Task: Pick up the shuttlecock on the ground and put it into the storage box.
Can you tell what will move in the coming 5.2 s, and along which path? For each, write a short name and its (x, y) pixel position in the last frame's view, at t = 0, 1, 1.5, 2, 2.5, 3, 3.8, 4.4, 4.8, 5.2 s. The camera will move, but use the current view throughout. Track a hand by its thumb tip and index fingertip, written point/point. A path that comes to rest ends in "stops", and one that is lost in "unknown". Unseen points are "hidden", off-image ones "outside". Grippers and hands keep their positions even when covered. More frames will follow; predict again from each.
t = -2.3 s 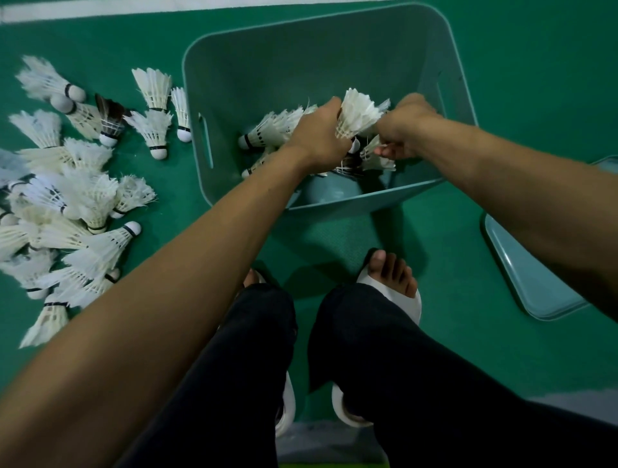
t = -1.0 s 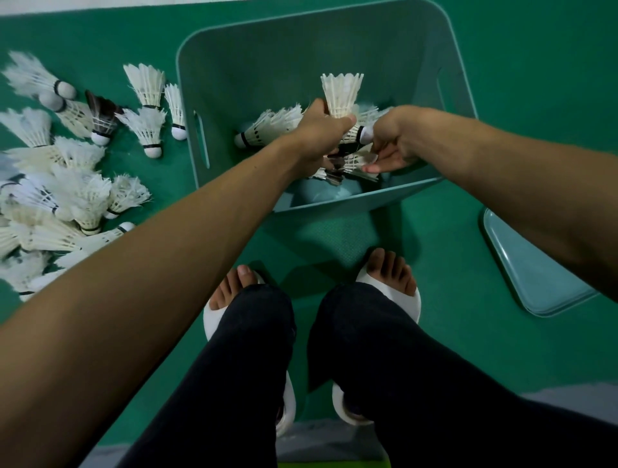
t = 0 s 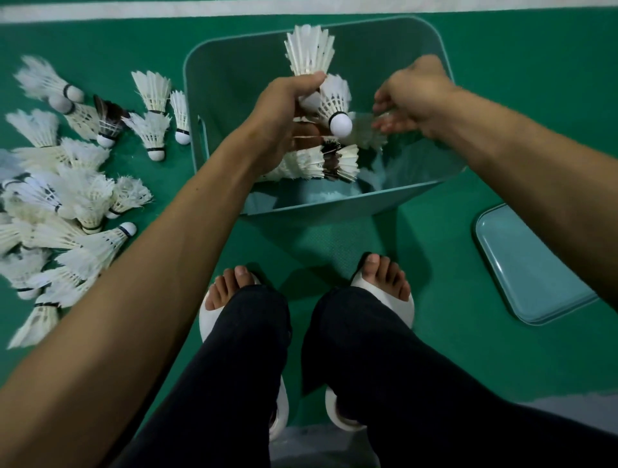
white feather shuttlecock: (309, 56) (310, 129) (325, 132) (395, 154) (370, 156) (370, 161) (357, 158) (370, 151) stops
white feather shuttlecock: (334, 104) (365, 170) (349, 159) stops
white feather shuttlecock: (99, 250) (99, 250) (99, 250) (99, 250) (99, 250) (99, 250) (99, 250) (99, 250) (93, 250) (72, 230)
left hand: (323, 84)/(324, 101) (309, 162)/(293, 156) (305, 165)/(305, 150) (367, 169)/(366, 140) (367, 168)/(354, 143) (355, 152)/(361, 136) (287, 186)/(300, 189) (248, 95)/(265, 93) (71, 277)/(27, 282) (146, 286)/(101, 276)
right hand: (383, 98)/(381, 100) (362, 151)/(373, 152) (365, 133)/(373, 134) (381, 113)/(404, 93) (383, 151)/(380, 149) (386, 112)/(389, 114) (379, 167)/(375, 177) (328, 93)/(309, 112) (116, 238)/(116, 244) (175, 264)/(170, 245)

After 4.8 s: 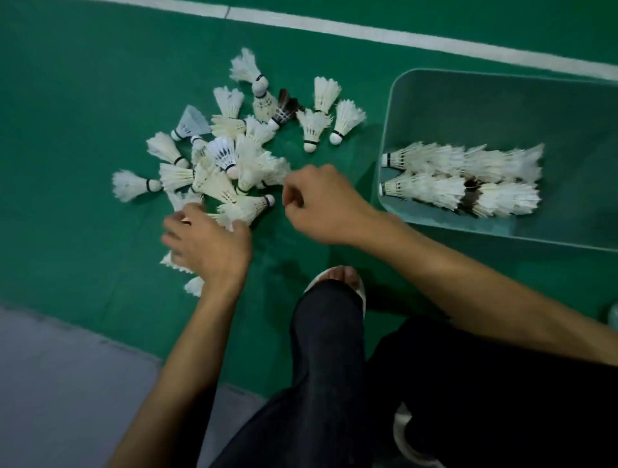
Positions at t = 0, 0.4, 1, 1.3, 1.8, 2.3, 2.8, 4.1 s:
frayed white shuttlecock: (258, 240) (258, 240) (297, 223) (302, 225) (310, 211) (358, 125) (492, 216) (463, 216)
white feather shuttlecock: (195, 286) (195, 286) (285, 265) (283, 259) (276, 257) (313, 198) (492, 127) (491, 156)
white feather shuttlecock: (176, 261) (176, 261) (239, 229) (254, 223) (257, 225) (301, 170) (494, 97) (464, 131)
white feather shuttlecock: (245, 208) (239, 188) stops
left hand: (235, 225)/(205, 217) (276, 252)/(244, 231) (294, 270)/(261, 237) (289, 263)/(279, 252) (286, 250)/(262, 212) (323, 199)/(288, 146) (481, 130)/(446, 80) (501, 141)/(430, 125)
right hand: (296, 206)/(290, 211) (309, 242)/(306, 225) (329, 252)/(311, 226) (331, 243)/(321, 222) (336, 242)/(326, 218) (354, 134)/(354, 144) (461, 209)/(478, 206) (488, 163)/(487, 197)

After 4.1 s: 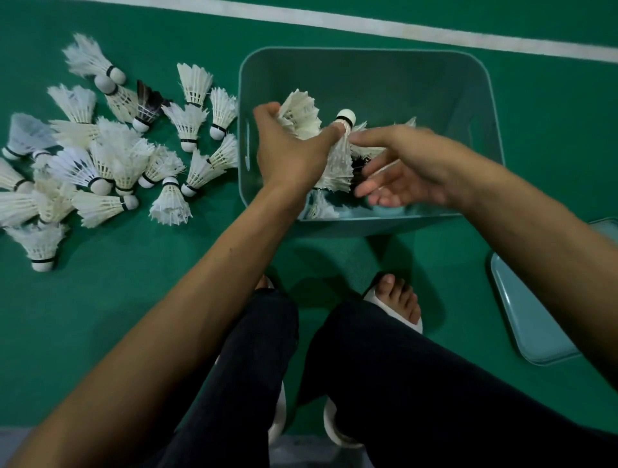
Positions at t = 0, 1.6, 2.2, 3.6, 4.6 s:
frayed white shuttlecock: (320, 206) (320, 206) hidden (291, 203) (289, 204)
white feather shuttlecock: (338, 137) (321, 208) hidden (308, 204) (308, 204)
white feather shuttlecock: (298, 114) (305, 108) (346, 156) (332, 202) (332, 202)
bluish-white shuttlecock: (79, 170) (79, 170) (79, 170) (79, 170) (80, 135)
frayed white shuttlecock: (127, 162) (127, 162) (127, 162) (127, 162) (134, 143)
left hand: (351, 119)/(290, 108) (331, 114)/(296, 104) (342, 188)/(345, 142) (287, 163)/(299, 165) (152, 159)/(111, 154)
right hand: (348, 143)/(361, 176) (313, 204)/(321, 205) (349, 130)/(365, 151) (346, 129)/(361, 152) (163, 228)/(164, 187)

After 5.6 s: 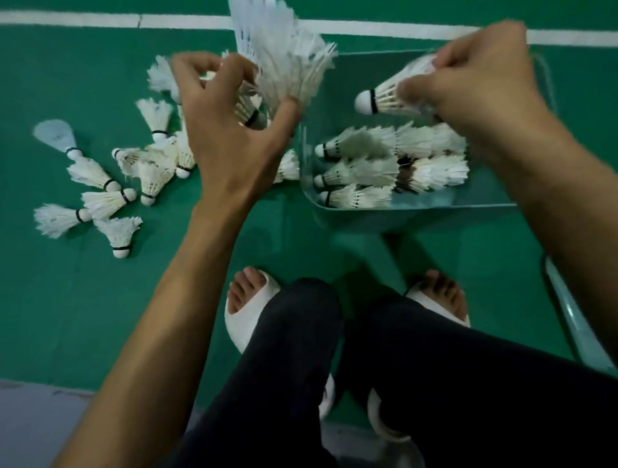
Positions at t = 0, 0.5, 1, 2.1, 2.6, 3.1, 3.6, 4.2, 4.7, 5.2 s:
white feather shuttlecock: (396, 92) (427, 190) (384, 198) (394, 198) hidden hidden hidden hidden hidden hidden
bluish-white shuttlecock: (251, 27) (419, 83) (404, 91) (439, 199) (403, 200) (420, 200) stops
frayed white shuttlecock: (293, 63) (430, 123) (408, 127) (404, 137) (392, 141) (398, 142) (418, 145) (443, 198) (430, 201) (430, 200)
white feather shuttlecock: (246, 108) (388, 138) hidden (373, 144) (372, 168) (376, 157) (381, 162) (368, 177) (363, 194) (368, 188)
left hand: (280, 95)/(252, 93) (422, 143)/(395, 130) (405, 147)/(378, 133) (401, 158)/(378, 139) (394, 157)/(374, 147) (395, 162)/(377, 152) (394, 171)/(372, 160) (385, 148)/(353, 169) (376, 182)/(352, 193) (380, 168)/(363, 185)
right hand: (405, 87)/(425, 77) (438, 178)/(440, 178) (400, 195)/(400, 202) (442, 193)/(453, 185) (417, 199)/(417, 200) (440, 132)/(444, 142) (437, 133)/(434, 132) (444, 189)/(450, 186) (434, 194)/(432, 197) (425, 194)/(446, 196)

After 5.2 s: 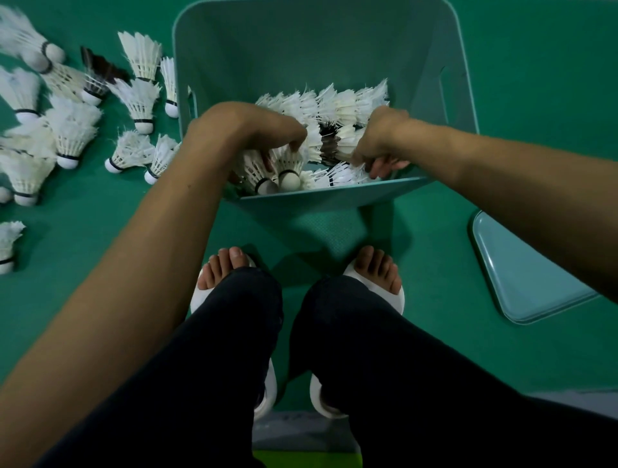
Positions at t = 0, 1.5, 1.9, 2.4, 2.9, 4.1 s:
white feather shuttlecock: (288, 167) (320, 130) (344, 137) (412, 107) (410, 92) (372, 172)
frayed white shuttlecock: (257, 174) (368, 174) stops
left hand: (295, 143)/(281, 164) (326, 139)/(333, 112) (339, 141)/(346, 87) (384, 168)/(392, 145) (363, 176)/(364, 171) (364, 192)/(366, 156)
right hand: (354, 167)/(374, 169) (371, 171)/(376, 172) (372, 99)/(365, 106) (430, 94)/(435, 69) (441, 89)/(447, 90) (379, 160)/(389, 169)

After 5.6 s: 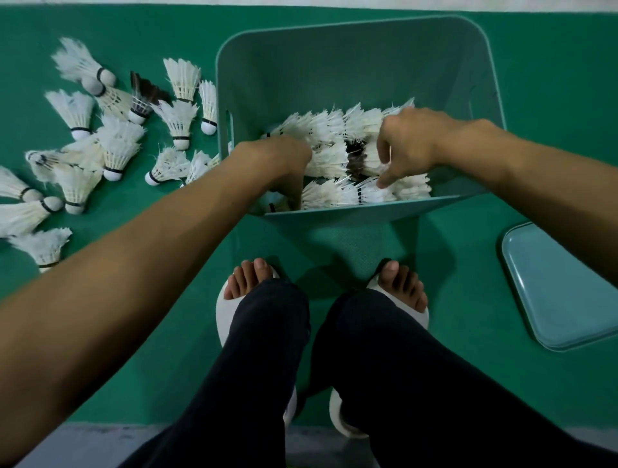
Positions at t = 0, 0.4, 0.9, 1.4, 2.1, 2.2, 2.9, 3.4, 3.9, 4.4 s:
white feather shuttlecock: (167, 167) (165, 167) (162, 167) (148, 193) (335, 119) (343, 151) (352, 158) (343, 121) (270, 139) (271, 132)
white feather shuttlecock: (200, 167) (191, 170) (180, 174) (156, 176) (353, 88) (325, 100) (275, 121) (275, 121) hidden hidden
left hand: (297, 208)/(287, 183) (223, 89)/(218, 85) (186, 207)/(170, 176) (172, 203)/(166, 196) (324, 142)/(308, 120) (333, 168)/(316, 155) (351, 179)/(326, 178) (333, 210)/(310, 164) (330, 209)/(312, 191) (334, 207)/(312, 167)
right hand: (375, 188)/(390, 169) (270, 82)/(290, 109) (181, 221)/(190, 180) (163, 193)/(167, 169) (371, 89)/(381, 83) (345, 101)/(354, 94) (335, 102)/(364, 100) (350, 112)/(367, 108) (276, 122)/(275, 121) (280, 118)/(288, 115)

